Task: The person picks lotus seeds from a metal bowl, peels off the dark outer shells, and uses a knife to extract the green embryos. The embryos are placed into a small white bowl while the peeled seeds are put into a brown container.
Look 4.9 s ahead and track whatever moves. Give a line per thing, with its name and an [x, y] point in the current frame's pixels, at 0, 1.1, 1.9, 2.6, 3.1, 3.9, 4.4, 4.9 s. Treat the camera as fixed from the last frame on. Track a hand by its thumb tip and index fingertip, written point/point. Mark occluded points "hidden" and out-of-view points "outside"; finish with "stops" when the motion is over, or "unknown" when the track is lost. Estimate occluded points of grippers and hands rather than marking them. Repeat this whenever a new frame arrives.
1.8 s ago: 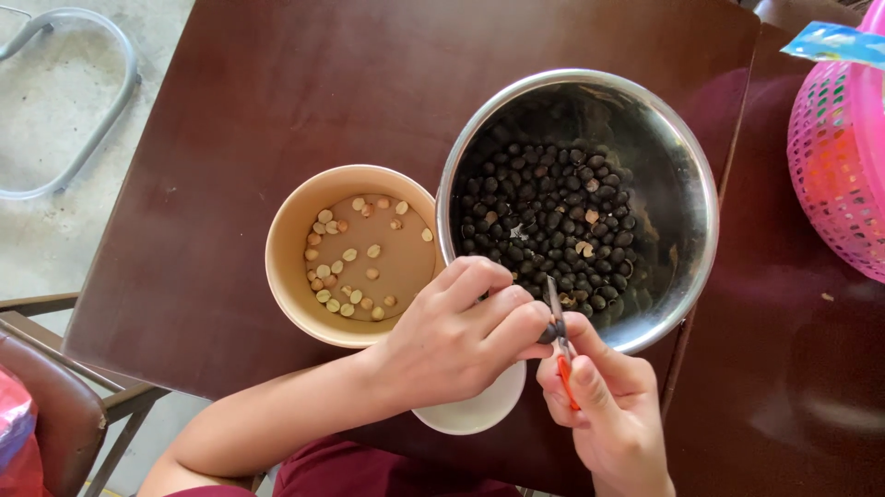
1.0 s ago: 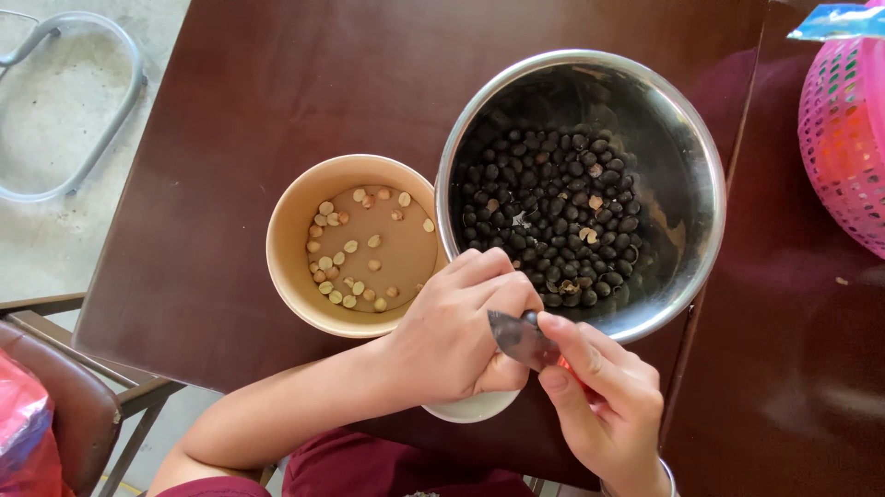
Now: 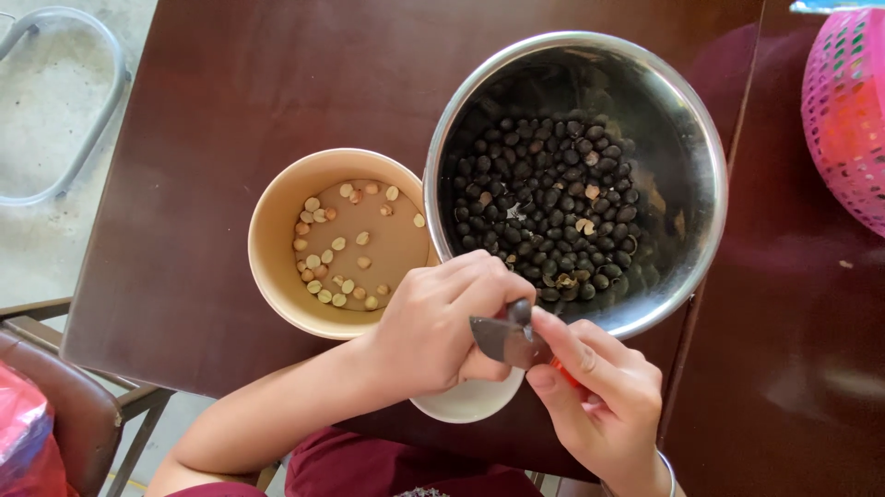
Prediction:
knife with orange handle: [528, 351] [526, 365] [535, 345] [529, 347] [523, 354] [604, 326] [541, 335] [541, 337]
lotus seed: [520, 312] [524, 334] [525, 310] [531, 318] [522, 324] [524, 325] [528, 292] [539, 302]
left hand: [524, 340]/[521, 298] [531, 346]/[509, 323] [519, 331]/[517, 300] [533, 339]/[521, 300] [520, 349]/[509, 318] [517, 335]/[527, 310] [519, 321]/[537, 276] [512, 332]/[564, 251]
right hand: [530, 363]/[542, 311] [538, 383]/[544, 328] [549, 363]/[549, 301] [541, 365]/[546, 316] [535, 371]/[539, 322] [616, 356]/[619, 281] [548, 353]/[556, 289] [547, 356]/[559, 295]

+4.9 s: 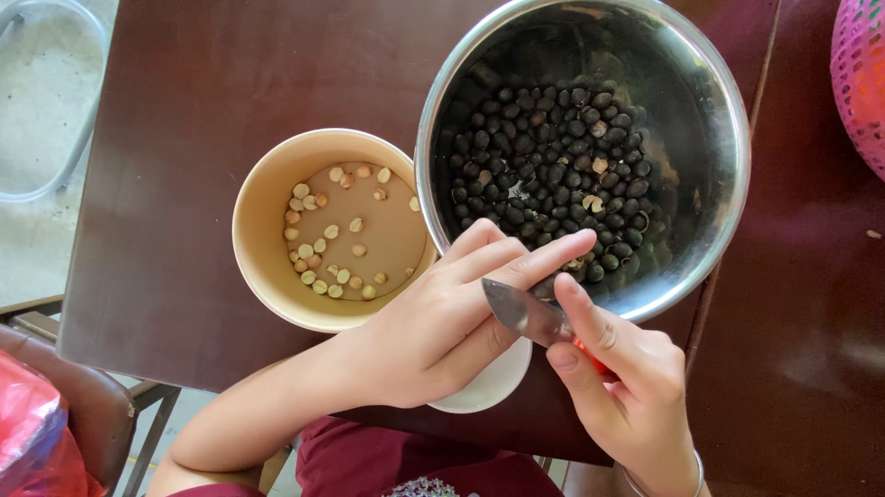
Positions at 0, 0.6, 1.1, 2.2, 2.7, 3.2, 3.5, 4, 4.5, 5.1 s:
knife with orange handle: [549, 324] [553, 331] [549, 334] [565, 352] [557, 334] [561, 330] [570, 353] [598, 334] [629, 308] [571, 323]
lotus seed: [546, 289] [552, 293] [548, 298] hidden [554, 301] [555, 306] [556, 310] [558, 316] [547, 282] [549, 282]
left hand: [517, 322]/[574, 233] [515, 316]/[582, 267] [524, 310]/[549, 278] [521, 330]/[551, 295] [524, 315]/[548, 276] [508, 320]/[526, 283] [521, 329]/[555, 294] [561, 334]/[568, 296] [541, 309]/[571, 262] [546, 319]/[568, 271]
right hand: [555, 344]/[568, 279] [559, 346]/[573, 286] [557, 350]/[568, 287] [574, 364]/[572, 312] [560, 352]/[576, 295] [567, 348]/[571, 293] [581, 370]/[579, 314] [639, 343]/[569, 339] [650, 334]/[639, 252] [584, 348]/[573, 275]

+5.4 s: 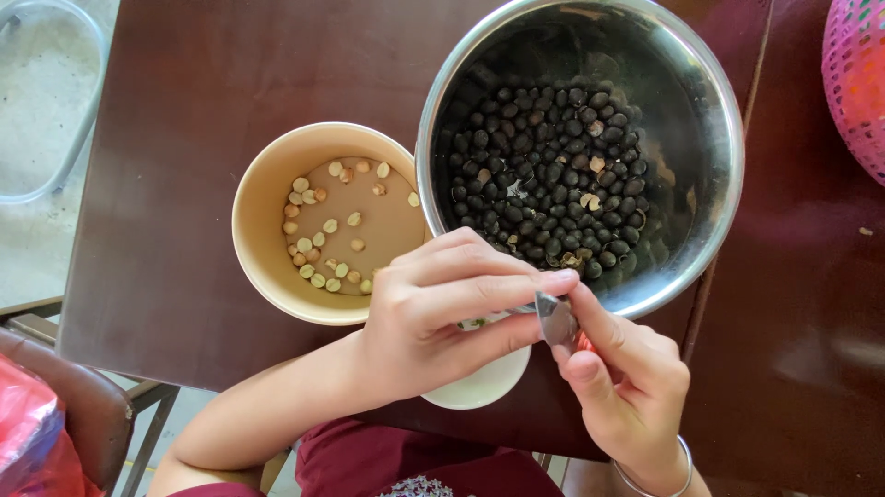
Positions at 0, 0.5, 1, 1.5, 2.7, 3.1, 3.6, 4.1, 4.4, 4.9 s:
knife with orange handle: [567, 330] [581, 336] [565, 331] [567, 335] [595, 294] [580, 335] [588, 329] [574, 331] [624, 307] [563, 320]
lotus seed: [549, 281] [551, 281] [555, 300] [552, 304] [541, 349] [557, 308] [555, 292] [552, 306] [549, 292] [557, 289]
left hand: [544, 320]/[564, 270] [537, 298]/[561, 244] [539, 318]/[556, 274] [536, 323]/[558, 288] [524, 349]/[538, 323] [551, 329]/[551, 289] [541, 305]/[564, 258] [553, 325]/[537, 277] [541, 303]/[556, 271] [529, 308]/[556, 266]
right hand: [574, 352]/[575, 280] [602, 360]/[577, 268] [573, 352]/[576, 273] [585, 358]/[574, 285] [630, 324]/[590, 278] [600, 354]/[576, 266] [606, 357]/[587, 285] [591, 358]/[588, 293] [629, 330]/[632, 263] [573, 339]/[587, 266]

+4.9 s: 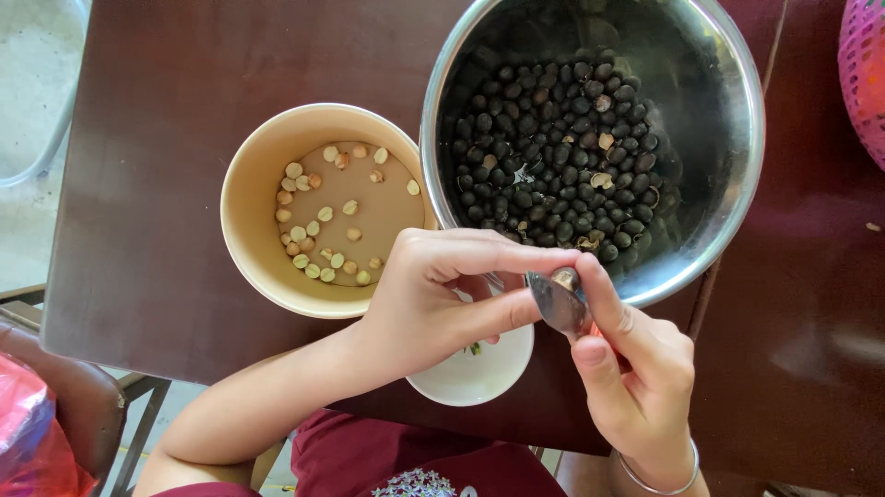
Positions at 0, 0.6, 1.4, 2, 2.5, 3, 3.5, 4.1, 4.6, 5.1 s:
knife with orange handle: [568, 312] [557, 332] [579, 320] [657, 324] [713, 295] [711, 290] [716, 296] [694, 168] [642, 197] [648, 207]
lotus seed: [564, 280] [533, 309] [577, 287] [565, 270] [569, 299] [572, 324] [575, 322] [555, 246] [550, 245] [552, 266]
left hand: [535, 300]/[564, 256] [537, 320]/[522, 294] [550, 301]/[559, 269] [549, 286]/[569, 247] [533, 322]/[588, 296] [543, 328]/[590, 290] [571, 325]/[594, 298] [545, 258]/[564, 223] [544, 260]/[573, 222] [536, 266]/[575, 243]
right hand: [579, 332]/[594, 257] [583, 359]/[555, 298] [603, 339]/[580, 256] [691, 344]/[607, 255] [577, 323]/[655, 229] [583, 330]/[642, 226] [587, 315]/[632, 232] [595, 214]/[618, 139] [567, 253]/[569, 172] [566, 274]/[558, 192]

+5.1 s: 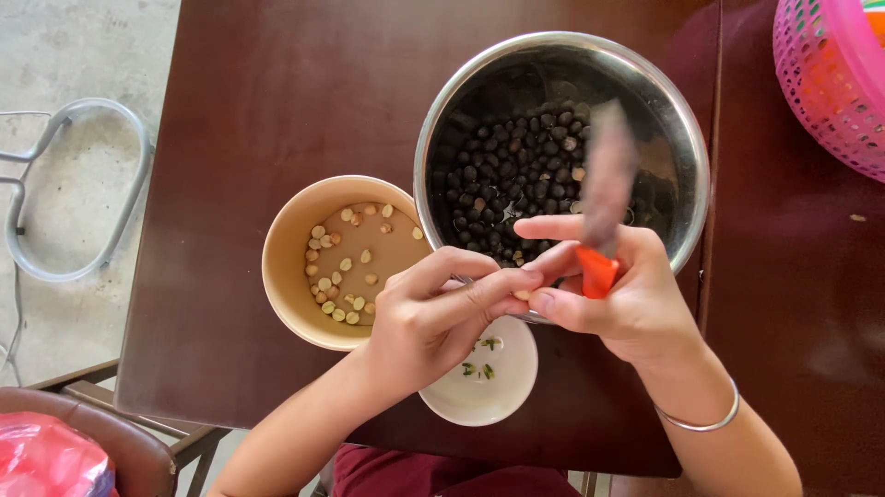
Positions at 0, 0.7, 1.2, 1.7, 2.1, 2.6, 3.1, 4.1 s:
knife with orange handle: [602, 232] [604, 227] [615, 236] [590, 282] [522, 291] [533, 303] [556, 327] [531, 321]
lotus seed: [524, 293] [499, 262] [517, 271] [512, 289] [500, 303] [497, 299] [499, 302] [510, 296]
left hand: [510, 294]/[532, 270] [489, 274]/[511, 238] [510, 290]/[523, 252] [498, 301]/[508, 262] [500, 324]/[489, 280] [495, 313]/[487, 282] [500, 317]/[502, 276] [497, 307]/[506, 285]
right hand: [540, 299]/[525, 228] [548, 261]/[536, 226] [540, 283]/[541, 238] [622, 287]/[523, 248] [577, 269]/[489, 272] [553, 284]/[576, 365] [584, 339]/[515, 259] [551, 347]/[518, 258]

